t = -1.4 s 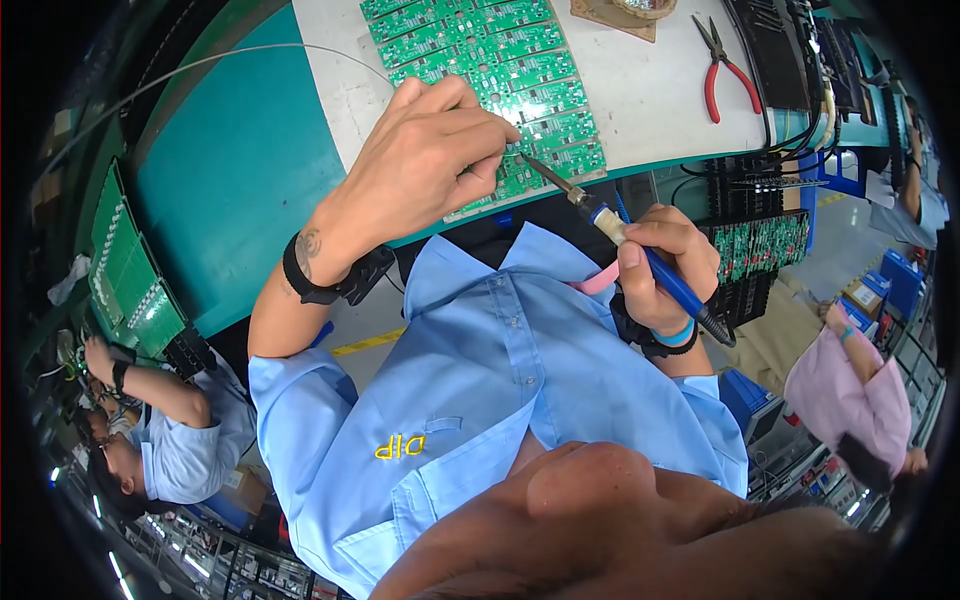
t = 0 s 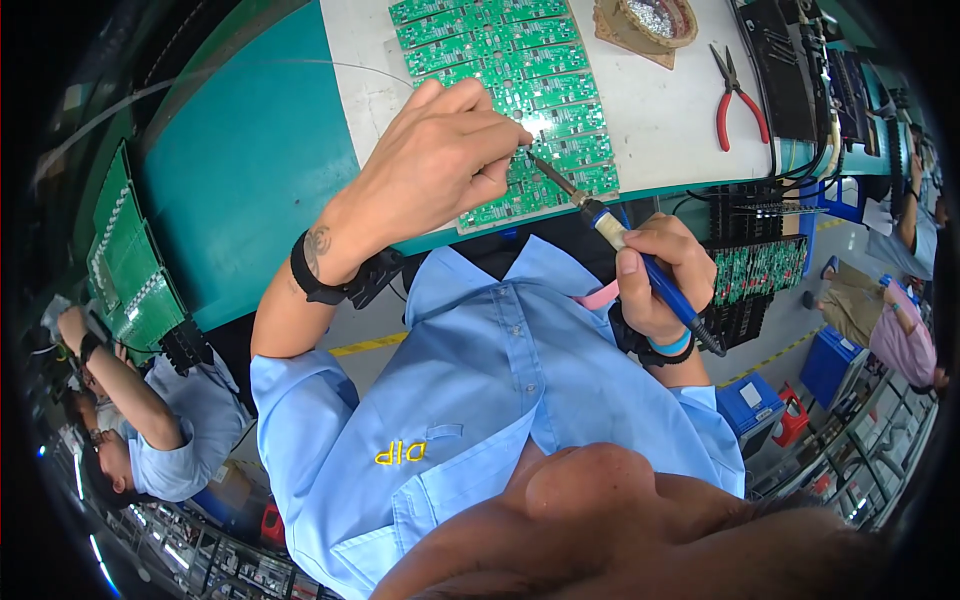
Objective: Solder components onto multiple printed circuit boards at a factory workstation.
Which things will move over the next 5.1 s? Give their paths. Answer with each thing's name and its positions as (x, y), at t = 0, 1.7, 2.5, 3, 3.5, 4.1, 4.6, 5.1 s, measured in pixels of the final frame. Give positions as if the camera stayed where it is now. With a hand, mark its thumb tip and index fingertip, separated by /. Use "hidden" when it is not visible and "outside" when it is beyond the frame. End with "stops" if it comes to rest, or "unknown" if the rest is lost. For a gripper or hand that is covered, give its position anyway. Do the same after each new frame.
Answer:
blue-handled soldering iron: (617, 235) (617, 238) (700, 131) (627, 237) (624, 234) (649, 222) (622, 222) hidden
thin solder wire: (285, 60) (296, 94) (291, 93) (287, 79) (293, 100) (294, 98) (297, 95) (295, 127)
left hand: (499, 161)/(516, 149) (506, 166)/(507, 161) (499, 137)/(497, 129) (498, 162)/(511, 152) (496, 164)/(493, 163) (491, 142)/(502, 131) (498, 152)/(514, 135) (498, 155)/(511, 139)
right hand: (621, 247)/(634, 234) (623, 251)/(638, 238) (690, 149)/(695, 129) (638, 244)/(645, 233) (632, 243)/(640, 230) (659, 237)/(668, 220) (624, 236)/(644, 225) unknown

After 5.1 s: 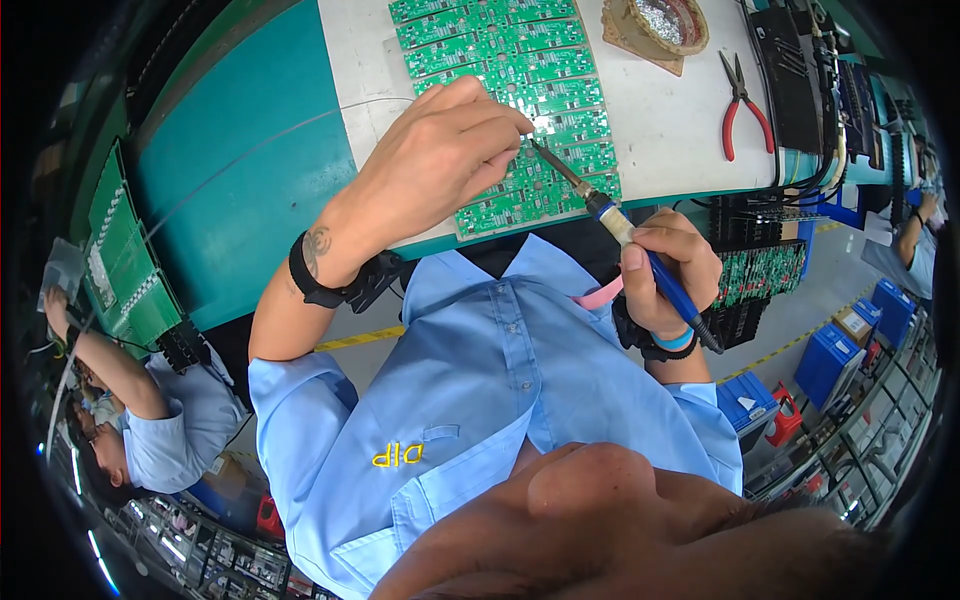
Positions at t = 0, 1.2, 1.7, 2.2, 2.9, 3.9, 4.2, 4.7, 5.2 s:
blue-handled soldering iron: hidden (624, 234) (623, 233) (647, 223) (632, 216) (615, 218) (614, 217) (618, 223) (633, 222)
thin solder wire: (293, 127) hidden (293, 107) (288, 99) (289, 96) (290, 113) (291, 115) (290, 114) (285, 89)

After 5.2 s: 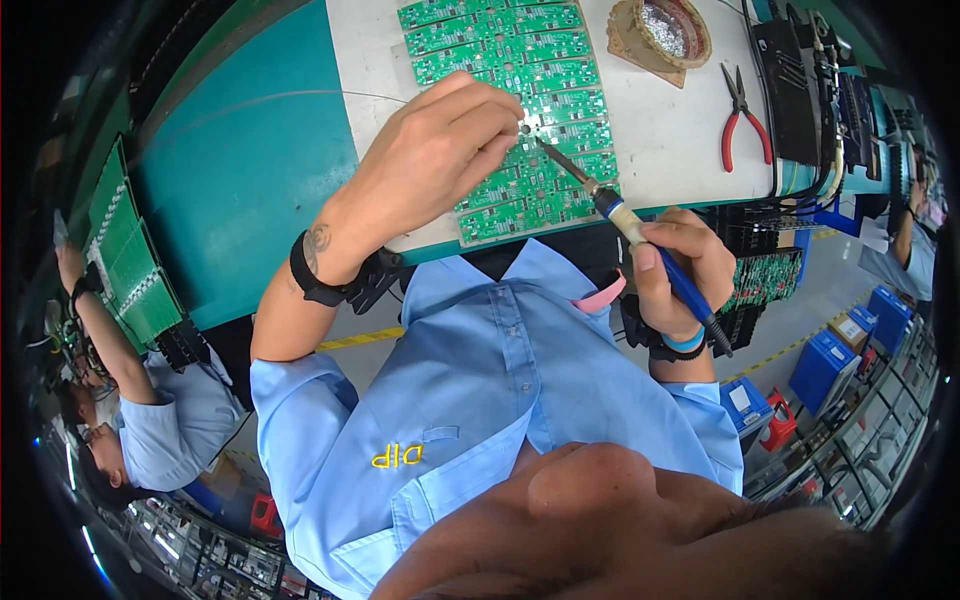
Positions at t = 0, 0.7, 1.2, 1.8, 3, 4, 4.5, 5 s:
blue-handled soldering iron: (633, 231) (629, 229) (624, 225) (636, 213) (617, 209) (617, 213) (697, 174) (629, 216)
thin solder wire: (293, 91) (286, 92) (274, 102) (284, 84) (286, 90) (286, 105) (276, 69) (286, 93)
left hand: (504, 144)/(504, 133) (494, 113)/(494, 103) (480, 86)/(462, 81) (487, 116)/(494, 107) (493, 135)/(505, 121) (498, 139)/(500, 127) (482, 97)/(482, 86) (501, 130)/(507, 117)
right hand: (637, 241)/(651, 225) (634, 233)/(648, 220) (629, 232)/(638, 218) (635, 222)/(653, 210) (615, 220)/(634, 207) (618, 225)/(637, 214) (672, 181)/(687, 170) (636, 219)/(645, 203)

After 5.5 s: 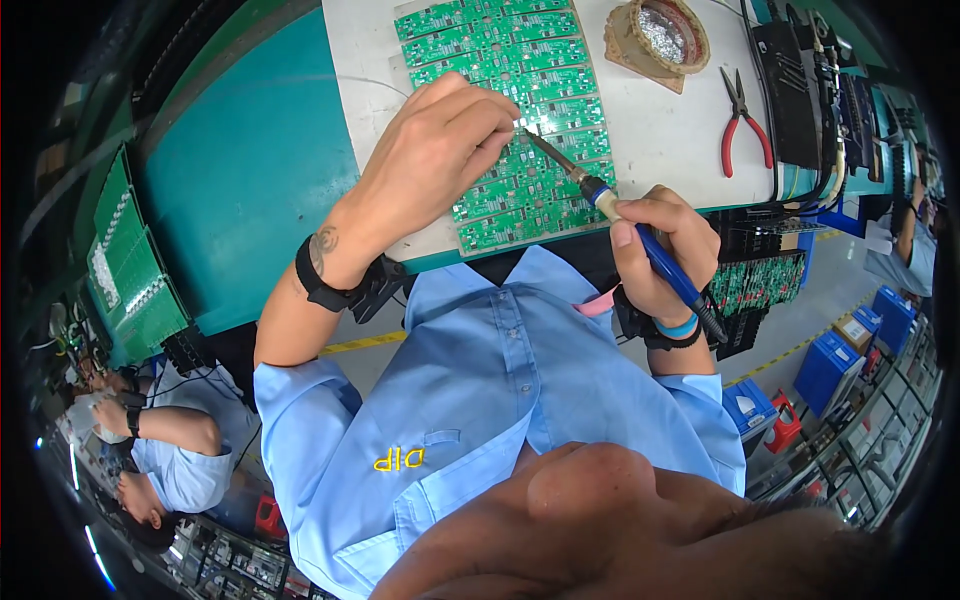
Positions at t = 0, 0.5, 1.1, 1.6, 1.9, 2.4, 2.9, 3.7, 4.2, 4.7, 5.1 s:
blue-handled soldering iron: (618, 216) (618, 214) (655, 231) (596, 218) (628, 200) (707, 145) (615, 205) (610, 202) (608, 202) (611, 204) (679, 185)
thin solder wire: (293, 78) (307, 90) (216, 225) (363, 185) (260, 186) (256, 85) (268, 96) stops
left hand: (501, 137)/(506, 124) (502, 135)/(506, 123) (469, 265)/(462, 256) (516, 282)/(506, 276) (558, 246)/(555, 237) (477, 100)/(477, 96) (472, 132)/(467, 128) (477, 133)/(472, 128) (484, 134)/(479, 130) unknown
right hand: (616, 217)/(626, 204) (617, 218)/(626, 205) (656, 244)/(667, 226) (576, 258)/(603, 219) (583, 238)/(627, 189) (694, 164)/(714, 135) (619, 217)/(634, 201) (619, 215)/(631, 200) (615, 214)/(629, 201) (620, 216)/(632, 203) (671, 196)/(679, 177)

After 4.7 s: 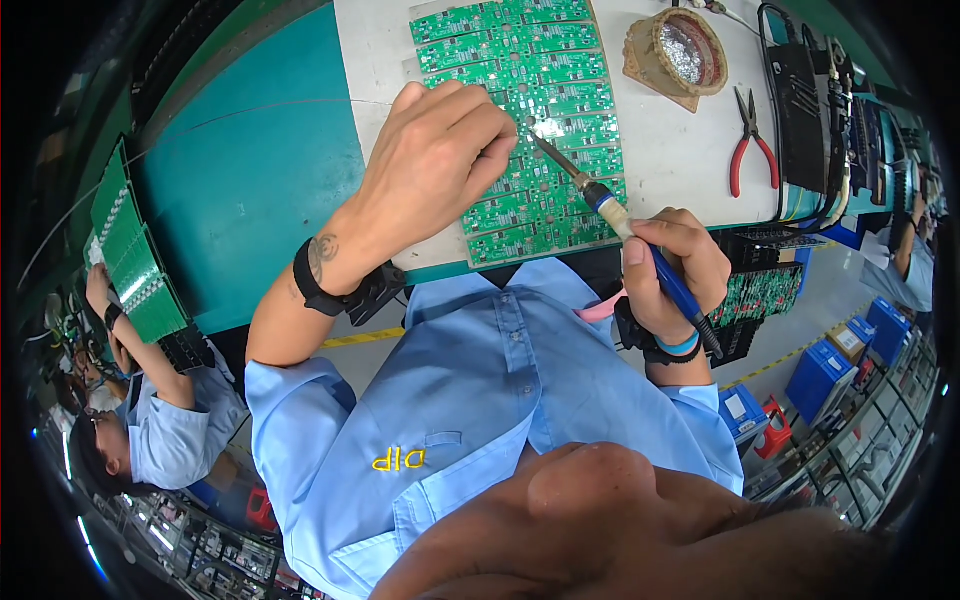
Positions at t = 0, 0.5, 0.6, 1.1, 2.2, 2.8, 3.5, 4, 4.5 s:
blue-handled soldering iron: (621, 223) (689, 207) (709, 148) (632, 204) (624, 204) (624, 209) (691, 195) (632, 215) (629, 210)
thin solder wire: (277, 96) (279, 96) (276, 101) (276, 96) (277, 92) (278, 94) (282, 111) stops
right hand: (629, 236)/(642, 223) (680, 218)/(690, 199) (708, 180)/(719, 157) (635, 215)/(647, 199) (625, 218)/(639, 200) (632, 222)/(640, 204) (681, 206)/(693, 184) (637, 225)/(652, 210) (630, 219)/(645, 207)

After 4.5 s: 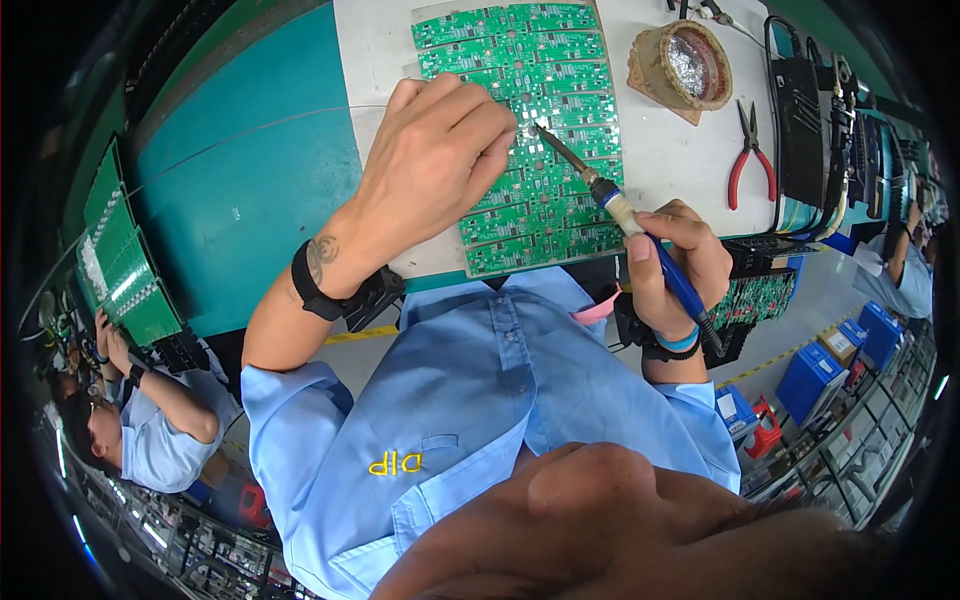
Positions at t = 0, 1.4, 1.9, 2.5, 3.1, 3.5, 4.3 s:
blue-handled soldering iron: (629, 220) (619, 202) (619, 200) (623, 205) (693, 197) (629, 198) (626, 198)
thin solder wire: (285, 117) (275, 119) (273, 118) (270, 116) (260, 106) (266, 116) (268, 117)
left hand: (500, 139)/(503, 136) (494, 123)/(493, 118) (500, 121)/(500, 118) stops
right hand: (629, 229)/(644, 219) (616, 211)/(635, 199) (617, 212)/(636, 201) (624, 213)/(641, 204) (690, 209)/(700, 189) (630, 208)/(637, 190) (628, 206)/(635, 185)

